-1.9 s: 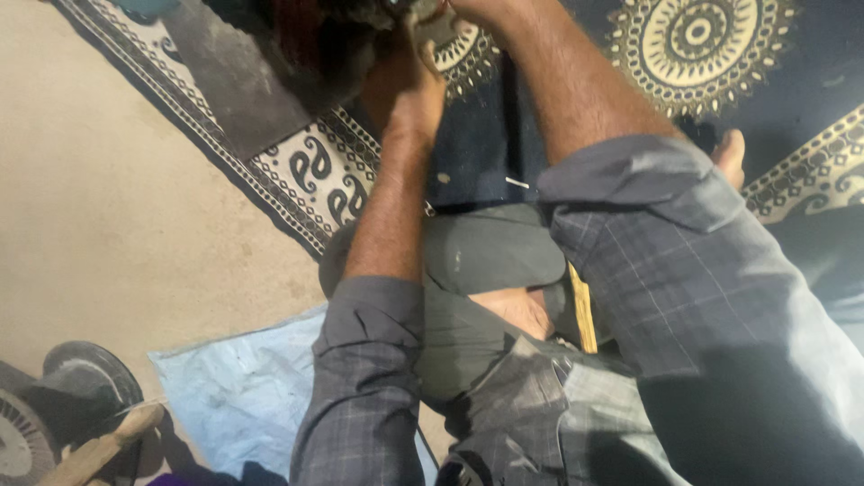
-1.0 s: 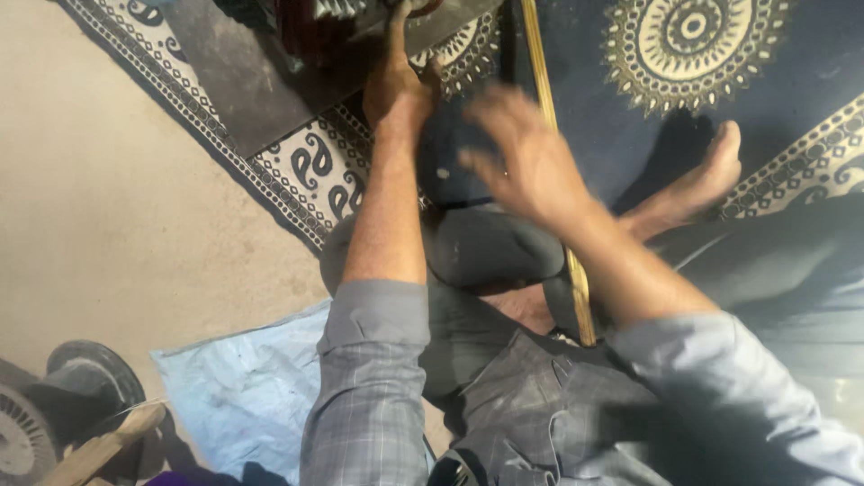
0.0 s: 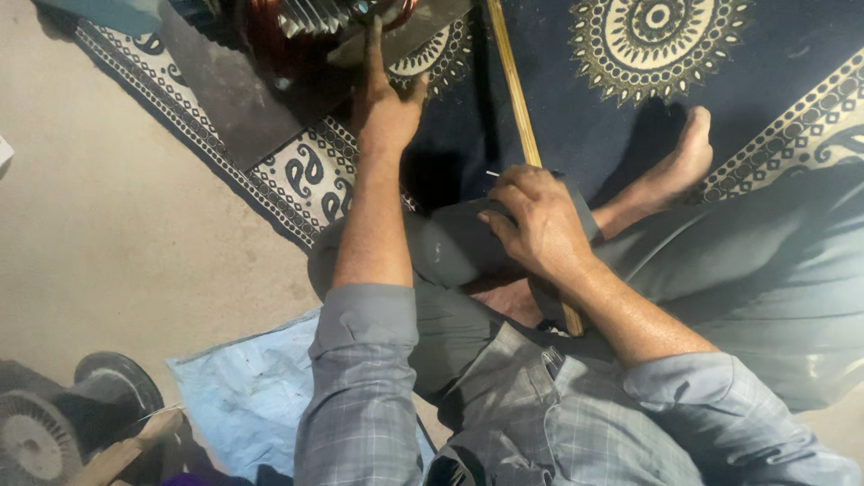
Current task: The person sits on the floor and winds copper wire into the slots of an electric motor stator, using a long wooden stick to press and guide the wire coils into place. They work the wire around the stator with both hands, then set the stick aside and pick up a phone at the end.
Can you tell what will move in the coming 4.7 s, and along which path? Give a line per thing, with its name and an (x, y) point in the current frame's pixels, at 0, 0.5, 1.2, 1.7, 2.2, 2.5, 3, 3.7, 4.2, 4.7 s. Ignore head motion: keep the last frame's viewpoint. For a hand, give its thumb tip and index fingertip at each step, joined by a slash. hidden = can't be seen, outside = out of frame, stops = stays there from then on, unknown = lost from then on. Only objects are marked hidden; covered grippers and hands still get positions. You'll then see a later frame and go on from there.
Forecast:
left hand: (427, 75)/(372, 17) (426, 78)/(372, 18) (422, 75)/(361, 21) (424, 74)/(362, 16) (415, 79)/(378, 26) (424, 40)/(400, 3) (408, 42)/(412, 14) (411, 29)/outside (437, 36)/outside (358, 30)/(347, 9)
right hand: (488, 222)/(495, 198) (512, 188)/(528, 139) (510, 196)/(527, 137) (508, 198)/(526, 138) (507, 195)/(527, 136) (504, 198)/(521, 142) (502, 200)/(517, 144) (502, 200)/(512, 147) (499, 196)/(510, 147) (495, 197)/(506, 150)

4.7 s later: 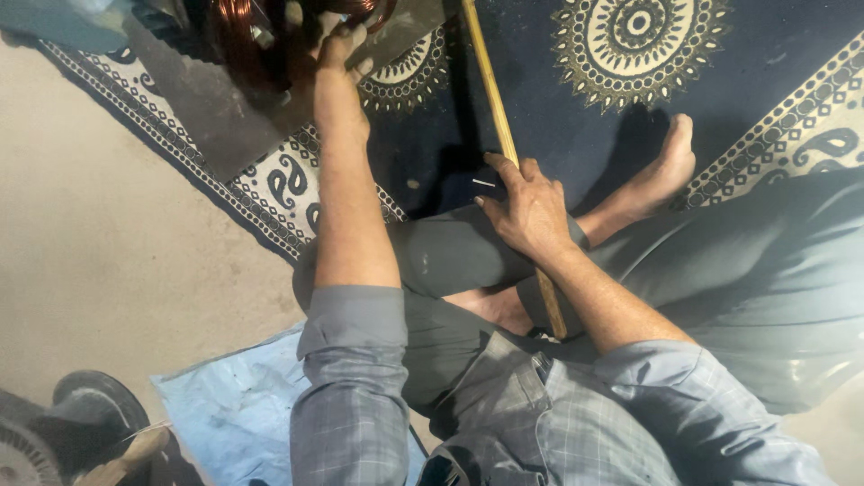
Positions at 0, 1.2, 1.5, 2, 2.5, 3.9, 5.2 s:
long wooden stick: (509, 151) (586, 237) (571, 172) (548, 95) hidden (606, 108) (642, 89)
motor stator with copper windings: (286, 27) (256, 17) (265, 17) (265, 32) (269, 26) (288, 24) (312, 14)
left hand: (338, 36)/(326, 14) outside outside (302, 7)/(313, 16) (301, 1)/(321, 13) (316, 19)/(325, 8) (370, 32)/(361, 30)
right hand: (482, 203)/(492, 156) (651, 313)/(619, 286) (529, 114)/(505, 104) (482, 6)/(436, 33) unknown

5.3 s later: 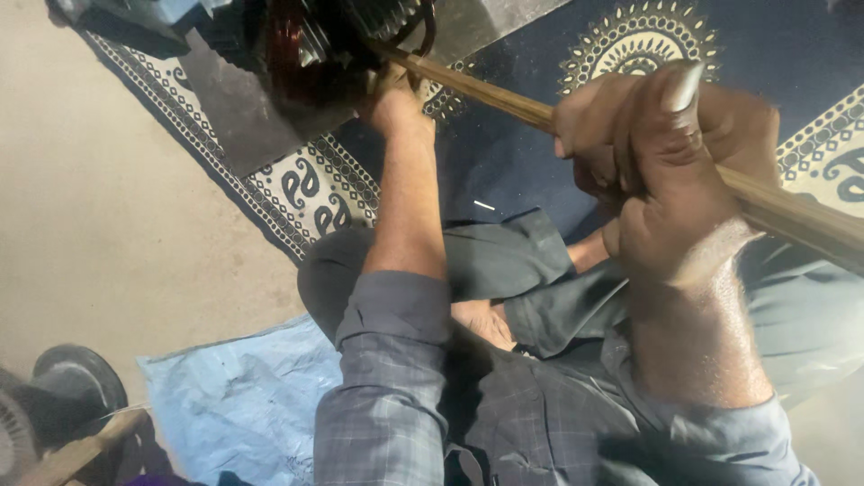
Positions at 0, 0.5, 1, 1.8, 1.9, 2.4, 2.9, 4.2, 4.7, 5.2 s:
long wooden stick: (628, 149) (649, 144) (643, 179) (498, 121) (510, 130) (600, 226) (620, 212) (609, 185) (594, 151) (595, 144)
motor stator with copper windings: (344, 32) (342, 27) (330, 30) (321, 41) (317, 34) (330, 31) (334, 27) (341, 38) stops
left hand: (395, 55)/(382, 55) (365, 51)/(365, 46) (371, 51)/(368, 61) (374, 46)/(365, 45) (367, 41)/(362, 36) (370, 53)/(369, 52) (339, 56)/(344, 50) (372, 45)/(352, 48) (350, 59)/(360, 52) (364, 60)/(375, 57)
right hand: (685, 85)/(607, 186) (698, 66)/(598, 162) (683, 172)/(616, 194) (439, 18)/(411, 56) (442, 19)/(421, 65) (599, 184)/(550, 218) (607, 171)/(555, 199) (662, 173)/(593, 203) (596, 126)/(568, 166) (608, 119)/(575, 171)

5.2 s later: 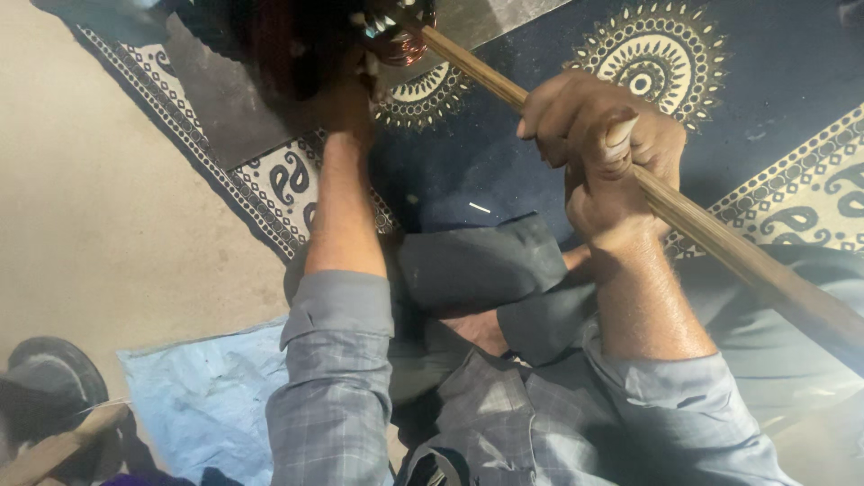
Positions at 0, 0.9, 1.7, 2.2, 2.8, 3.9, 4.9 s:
long wooden stick: (601, 154) (602, 183) (567, 180) (560, 181) (584, 207) (599, 201) (571, 130)
left hand: (360, 50)/(371, 46) (382, 53)/(383, 47) (397, 73)/(377, 53) (408, 84)/(380, 53) (408, 95)/(383, 65) (413, 82)/(373, 50) (415, 95)/(376, 61)
right hand: (618, 131)/(577, 180) (767, 275)/(652, 259) (568, 172)/(536, 185) (538, 139)/(514, 171) (696, 242)/(607, 273) (598, 158)/(558, 203) (546, 65)/(494, 98)

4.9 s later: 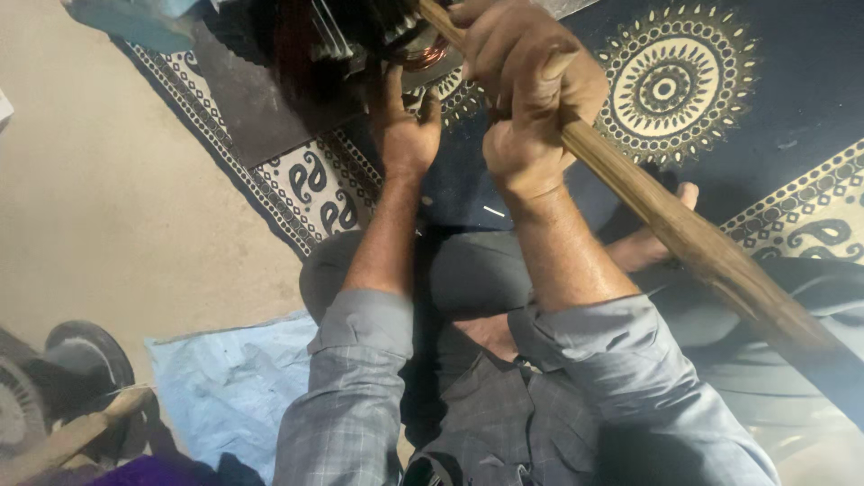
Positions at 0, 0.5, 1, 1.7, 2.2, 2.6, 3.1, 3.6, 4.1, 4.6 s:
long wooden stick: (587, 142) (562, 155) (631, 248) (619, 218) (593, 239) (655, 256) (621, 232) (634, 264) (640, 252) (646, 269)
motor stator with copper windings: (358, 32) (357, 26) (363, 20) (360, 19) (367, 24) (368, 12) (360, 11) (365, 19) (362, 6) (368, 5)
left hand: (434, 95)/(395, 61) (443, 89)/(389, 52) (443, 86)/(392, 51) (419, 93)/(397, 57) (422, 92)/(391, 48) (423, 92)/(397, 54) (418, 94)/(386, 50) (426, 97)/(392, 56) (419, 87)/(391, 43) (420, 89)/(391, 52)
right hand: (562, 79)/(511, 107) (516, 61)/(470, 103) (680, 250)/(610, 269) (622, 183)/(563, 195) (654, 233)/(578, 256) (781, 282)/(655, 283) (598, 169)/(549, 197) (679, 267)/(611, 279) (623, 211)/(571, 216) (713, 248)/(626, 266)

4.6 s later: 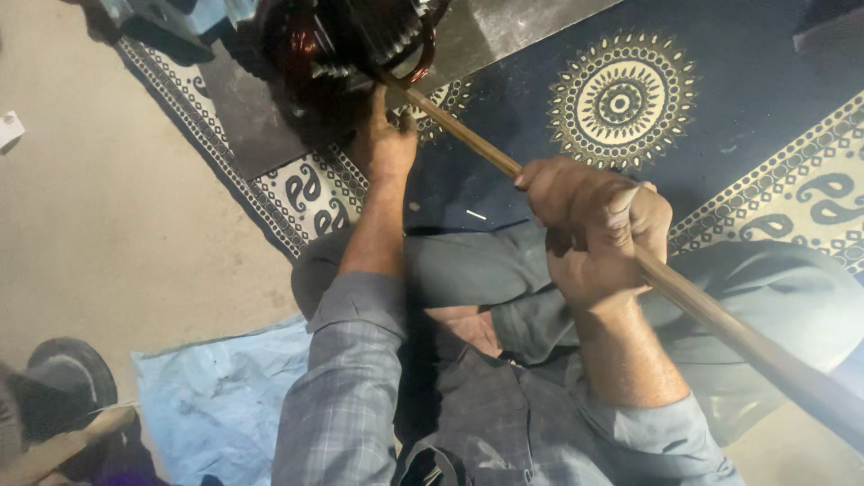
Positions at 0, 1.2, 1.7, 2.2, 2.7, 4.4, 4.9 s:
long wooden stick: (594, 229) (594, 215) (587, 234) (589, 201) (593, 216) (529, 123) (548, 125)
motor stator with copper windings: (362, 40) (361, 42) (362, 36) (361, 36) (357, 49) (320, 111) (315, 112)
left hand: (408, 113)/(382, 81) (408, 113)/(385, 78) (412, 111)/(382, 70) (406, 112)/(388, 77) (376, 99)/(388, 95) (400, 91)/(383, 110) (400, 92)/(385, 111)
right hand: (637, 197)/(582, 236) (628, 203)/(570, 225) (605, 199)/(562, 231) (575, 147)/(534, 177) (593, 175)/(556, 207) (452, 86)/(449, 103) unknown

